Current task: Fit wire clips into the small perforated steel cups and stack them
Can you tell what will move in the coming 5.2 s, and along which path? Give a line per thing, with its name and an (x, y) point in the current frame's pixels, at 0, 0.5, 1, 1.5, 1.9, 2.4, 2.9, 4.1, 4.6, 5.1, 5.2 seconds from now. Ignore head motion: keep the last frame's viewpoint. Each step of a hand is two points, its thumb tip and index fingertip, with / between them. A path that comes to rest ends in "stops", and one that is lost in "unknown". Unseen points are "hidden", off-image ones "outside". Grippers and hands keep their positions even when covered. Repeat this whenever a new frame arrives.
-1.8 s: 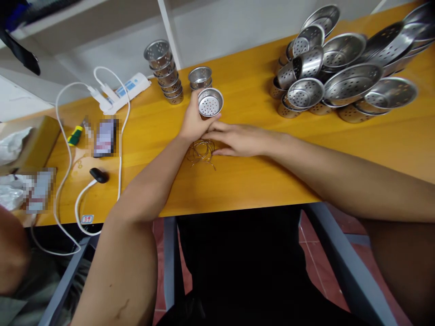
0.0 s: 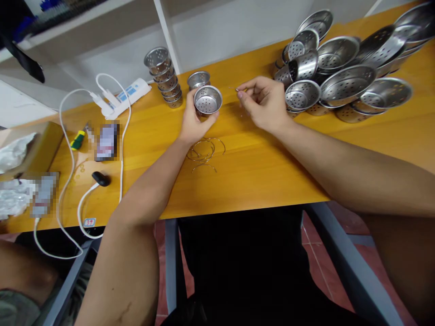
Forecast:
small perforated steel cup: (208, 101) (210, 107) (219, 112) (215, 111) (219, 113) (218, 113) (216, 110) (241, 90) (268, 69) (303, 41) (311, 34)
thin curved wire clip: (239, 93) (233, 95) (229, 103) (224, 112) (224, 113) (221, 114) hidden hidden hidden hidden hidden
left hand: (216, 114)/(202, 89) (223, 120)/(209, 95) (231, 131)/(218, 99) (225, 125)/(219, 102) (228, 128)/(222, 102) (228, 129)/(221, 102) (224, 124)/(214, 96) (228, 130)/(217, 93) (221, 120)/(214, 92) stops
right hand: (236, 92)/(237, 92) (231, 95)/(233, 99) (221, 107)/(226, 107) (226, 118)/(224, 114) (223, 115)/(230, 113) (219, 120)/(229, 117) (225, 119)/(224, 108) (234, 114)/(232, 70) unknown

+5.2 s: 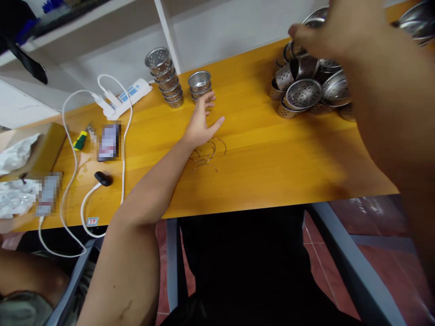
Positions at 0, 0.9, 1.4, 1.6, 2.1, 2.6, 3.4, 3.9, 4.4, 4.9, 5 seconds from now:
small perforated steel cup: hidden (200, 111) (211, 106) (212, 108) (200, 103) (197, 104) (198, 105) (197, 105) (193, 102) (211, 109) (211, 110)
small perforated steel cup: (200, 91) (199, 105) (211, 99) (213, 98) (223, 99) stops
small perforated steel cup: (200, 81) (197, 95) (211, 88) (214, 87) (223, 87) (218, 89) stops
thin curved wire clip: hidden hidden hidden hidden hidden hidden hidden (199, 148) (209, 123) (228, 88) (227, 88)
left hand: (220, 118)/(212, 94) (211, 109)/(193, 89) (217, 113)/(203, 83) (218, 118)/(202, 87) (213, 104)/(191, 86) (200, 94)/(192, 94) (202, 94)/(192, 94) (203, 96)/(192, 95) (200, 95)/(192, 94) (225, 120)/(212, 98) (226, 123)/(214, 100)
right hand: (267, 37)/(269, 28) (199, 104)/(205, 98) (214, 103)/(221, 98) (214, 97)/(224, 92) (218, 95)/(225, 95) (231, 106)/(225, 101) (198, 151)/(197, 146) (203, 146)/(204, 148) (220, 117)/(219, 119) (228, 86)/(231, 89) (229, 86)/(229, 89)

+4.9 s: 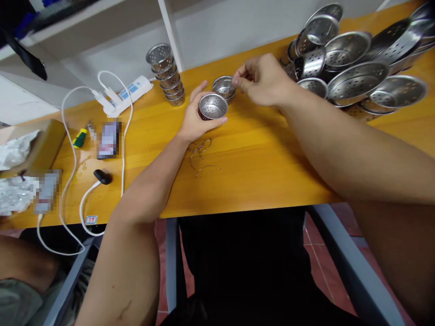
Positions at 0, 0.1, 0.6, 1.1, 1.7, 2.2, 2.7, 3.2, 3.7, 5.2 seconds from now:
small perforated steel cup: (213, 107) (214, 108) (219, 114) (207, 103) (207, 103) (209, 103) (214, 106) (214, 107) (208, 106) (207, 103)
thin curved wire clip: (231, 86) (231, 86) (222, 95) (228, 90) (226, 97) (222, 91) (220, 94) (218, 98) hidden hidden
left hand: (227, 119)/(214, 96) (228, 122)/(217, 98) (227, 131)/(222, 100) (219, 118)/(205, 91) (218, 116)/(204, 92) (222, 120)/(207, 89) (226, 121)/(212, 91) (226, 125)/(215, 93) (219, 117)/(214, 95) (216, 113)/(205, 88)
right hand: (231, 83)/(234, 86) (232, 84)/(232, 87) (223, 98)/(221, 101) (232, 93)/(230, 94) (226, 107)/(228, 103) (214, 95)/(223, 96) (211, 99)/(221, 100) (210, 102)/(216, 101) (215, 111)/(218, 104) (209, 105)/(216, 98)

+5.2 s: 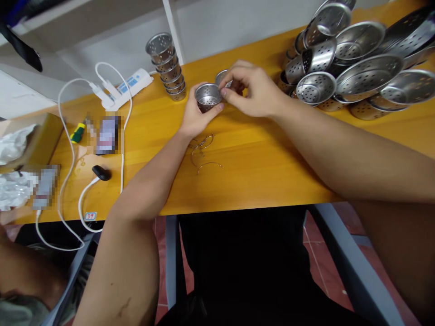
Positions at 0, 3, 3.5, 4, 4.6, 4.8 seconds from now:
small perforated steel cup: (209, 97) hidden (377, 23) stops
small perforated steel cup: hidden (227, 93) (227, 93) (219, 104) stops
small perforated steel cup: (222, 78) (222, 78) (222, 78) (221, 95) stops
left hand: (219, 108)/(208, 82) (221, 113)/(219, 92) (221, 113)/(212, 88) (223, 115)/(211, 88) (229, 116)/(219, 91) (230, 119)/(221, 93)

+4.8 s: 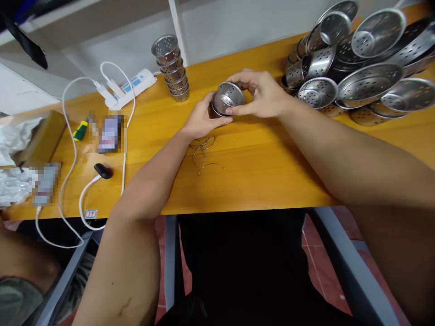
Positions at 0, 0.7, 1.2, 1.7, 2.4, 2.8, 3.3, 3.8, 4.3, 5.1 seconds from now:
small perforated steel cup: (220, 106) (198, 93) (194, 93) (195, 93) (198, 94) (203, 96) (211, 96) (217, 99) (218, 101) (214, 99)
thin curved wire clip: hidden hidden hidden (202, 145) (215, 138) (224, 74) (231, 80) (227, 88) (225, 90) (219, 102)
left hand: (233, 121)/(224, 95) (209, 96)/(193, 81) (205, 95)/(189, 83) (208, 94)/(190, 84) (213, 101)/(196, 84) (218, 108)/(202, 85) (221, 110)/(208, 80) (228, 119)/(216, 85) (228, 114)/(220, 90) (225, 113)/(217, 89)
right hand: (222, 112)/(214, 85) (225, 109)/(225, 81) (205, 162)/(200, 147) (206, 141)/(206, 146) (210, 136)/(214, 136) (215, 80)/(228, 82) (217, 85)/(230, 88) (220, 95)/(228, 93) (216, 91)/(225, 90) (214, 107)/(225, 98)

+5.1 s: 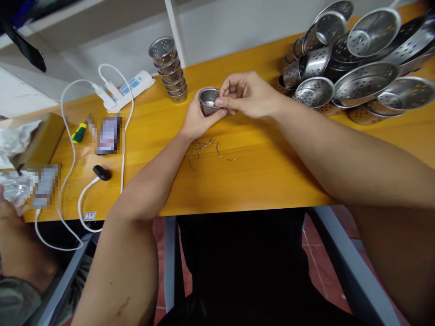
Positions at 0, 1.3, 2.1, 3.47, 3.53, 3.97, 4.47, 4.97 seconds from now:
small perforated steel cup: (211, 101) (210, 98) (251, 78) (265, 76) (265, 76) (265, 76) (265, 76) hidden
small perforated steel cup: (229, 101) (229, 101) (229, 101) (199, 96) stops
thin curved wire clip: hidden hidden hidden hidden hidden (202, 141) (207, 132) (221, 77)
left hand: (223, 114)/(214, 90) (223, 109)/(211, 82) (226, 121)/(223, 101) (207, 92)/(189, 89) stops
right hand: (210, 109)/(221, 99) (210, 115)/(206, 106) (245, 94)/(249, 61) (216, 151)/(207, 141) (212, 148)/(206, 142) (207, 139)/(207, 143) (214, 135)/(210, 136) (214, 83)/(217, 82)

